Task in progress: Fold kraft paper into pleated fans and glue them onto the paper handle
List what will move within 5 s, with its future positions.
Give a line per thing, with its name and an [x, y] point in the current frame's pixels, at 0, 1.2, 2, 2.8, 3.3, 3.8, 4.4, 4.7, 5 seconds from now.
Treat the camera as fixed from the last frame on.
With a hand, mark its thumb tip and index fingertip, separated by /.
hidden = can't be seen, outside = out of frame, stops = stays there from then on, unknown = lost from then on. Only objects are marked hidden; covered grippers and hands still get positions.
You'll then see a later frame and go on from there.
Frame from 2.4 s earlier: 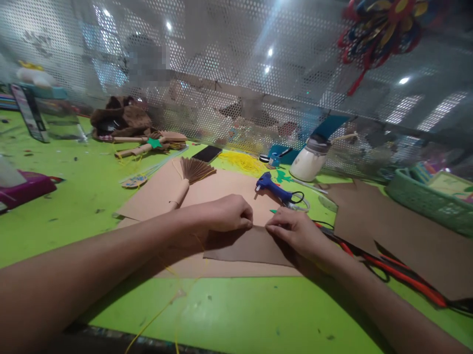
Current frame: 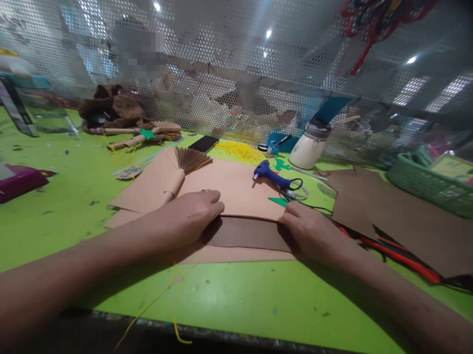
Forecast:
brown kraft paper strip: [248, 232] [253, 236] [254, 238] [256, 223] [260, 229] [267, 232] [279, 224] [275, 214] [304, 215]
left hand: [216, 219]/[212, 225] [250, 220]/[245, 219] [257, 218]/[254, 225] [254, 207]/[245, 215] [259, 213]/[255, 221] [249, 221]/[238, 228] [243, 213]/[231, 223] [240, 200]/[228, 210] [247, 199]/[241, 209]
right hand: [286, 227]/[283, 232] [288, 225]/[281, 226] [270, 222]/[269, 233] [294, 202]/[295, 208] [277, 210]/[277, 218] [287, 207]/[291, 218] [298, 202]/[302, 212] [303, 196]/[305, 204] [344, 179]/[320, 173]

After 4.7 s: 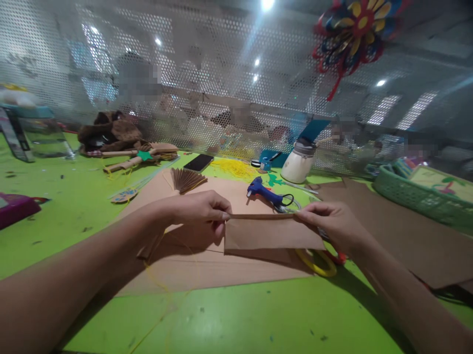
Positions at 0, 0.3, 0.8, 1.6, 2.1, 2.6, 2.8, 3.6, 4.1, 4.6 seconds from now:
brown kraft paper strip: [271, 232] [296, 233] [311, 224] [244, 252] [244, 251] [241, 252] [242, 252] [240, 250] [242, 247] [245, 250]
left hand: [236, 220]/[225, 230] [242, 219]/[237, 229] [264, 249]/[268, 257] [239, 232]/[242, 234] [236, 231]/[237, 236] [239, 234]/[241, 236] [242, 234]/[242, 237] [228, 232]/[231, 234] [222, 232]/[228, 236] [213, 236]/[215, 242]
right hand: [295, 213]/[299, 220] [329, 197]/[309, 191] [307, 237]/[299, 241] [250, 235]/[250, 239] [256, 236]/[255, 239] [252, 236]/[252, 241] [252, 236]/[252, 241] [259, 237]/[257, 245] [272, 242]/[270, 248] [277, 244]/[276, 249]

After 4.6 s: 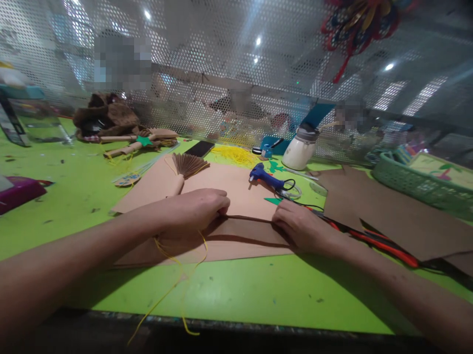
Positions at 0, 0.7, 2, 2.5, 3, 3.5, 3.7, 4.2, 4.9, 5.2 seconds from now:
brown kraft paper strip: [247, 230] [244, 232] [247, 232] [250, 234] [250, 229] [253, 225] [255, 224] [255, 225] [254, 228] [253, 223]
left hand: [217, 217]/[218, 222] [213, 218]/[213, 224] [242, 220]/[240, 224] [249, 221]/[248, 230] [243, 217]/[243, 227] [245, 214]/[244, 223] [245, 213]/[246, 221] [247, 216]/[242, 226] [249, 214]/[242, 225] [246, 209]/[236, 221]
right hand: [277, 224]/[277, 229] [284, 228]/[279, 233] [271, 216]/[263, 214] [259, 222]/[258, 232] [264, 216]/[264, 225] [270, 212]/[271, 215] [272, 210]/[271, 215] [266, 213]/[264, 217] [271, 210]/[275, 217] [278, 206]/[282, 211]

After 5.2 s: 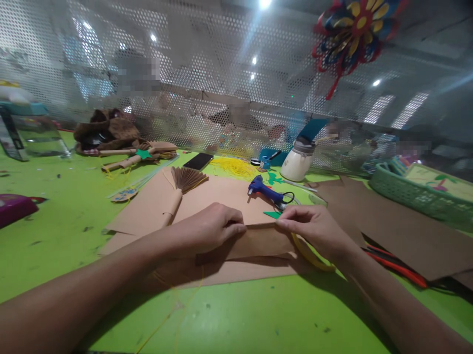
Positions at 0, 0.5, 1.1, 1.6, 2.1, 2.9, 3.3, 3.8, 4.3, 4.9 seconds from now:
brown kraft paper strip: [253, 241] [259, 233] [261, 232] [257, 229] [283, 231] [241, 246] stops
left hand: [245, 226]/[235, 238] [230, 227]/[222, 235] [224, 228]/[229, 232] [231, 219]/[230, 223] [267, 245]/[268, 252] [229, 228]/[225, 235] [229, 228]/[231, 233] [240, 231]/[242, 234] [239, 229]/[242, 233] [243, 230]/[245, 232]
right hand: [278, 222]/[283, 227] [290, 215]/[294, 220] [294, 213]/[294, 217] [296, 203]/[289, 205] [294, 224]/[282, 220] [253, 229]/[252, 234] [256, 233]/[257, 238] [253, 233]/[253, 237] stops

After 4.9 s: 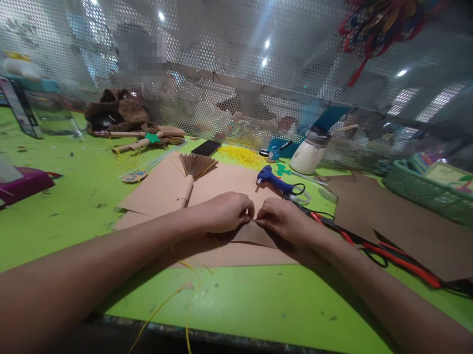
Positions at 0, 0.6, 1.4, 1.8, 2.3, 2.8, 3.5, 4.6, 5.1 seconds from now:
brown kraft paper strip: [251, 233] [250, 232] [248, 230] [250, 232] [253, 233] [251, 229] [251, 236] [266, 238] [270, 243]
left hand: [250, 217]/[251, 220] [242, 217]/[244, 220] [221, 215]/[227, 218] [214, 214]/[220, 219] [213, 220]/[216, 223] [222, 206]/[233, 204] [255, 222]/[248, 231] [256, 225]/[253, 235] [263, 230]/[257, 240]
right hand: [259, 221]/[258, 224] [264, 222]/[262, 225] [276, 223]/[275, 231] [285, 227]/[281, 233] [287, 232]/[284, 238] [287, 231]/[286, 238] [283, 225]/[273, 224] [283, 224]/[282, 236] [281, 230]/[279, 240]

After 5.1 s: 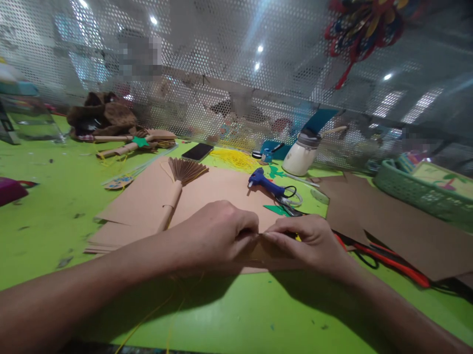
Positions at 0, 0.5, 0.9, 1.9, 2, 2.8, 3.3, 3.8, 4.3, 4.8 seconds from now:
brown kraft paper strip: [259, 251] [257, 247] [259, 241] [259, 234] [259, 234] [262, 240] [263, 246] [258, 243] [254, 241] [259, 244]
left hand: [251, 237]/[246, 248] [249, 236]/[243, 244] [243, 234]/[232, 239] [244, 226]/[239, 234] [243, 225]/[239, 234] [246, 233]/[241, 242] [249, 241]/[241, 248] [246, 235]/[246, 242] [243, 230]/[242, 243] [239, 230]/[236, 243]
right hand: [270, 237]/[268, 247] [279, 228]/[284, 239] [290, 221]/[293, 230] [294, 216]/[296, 224] [293, 217]/[293, 225] [281, 234]/[275, 239] [277, 241]/[277, 255] [275, 241]/[275, 251] [278, 238]/[285, 253] [278, 235]/[283, 251]

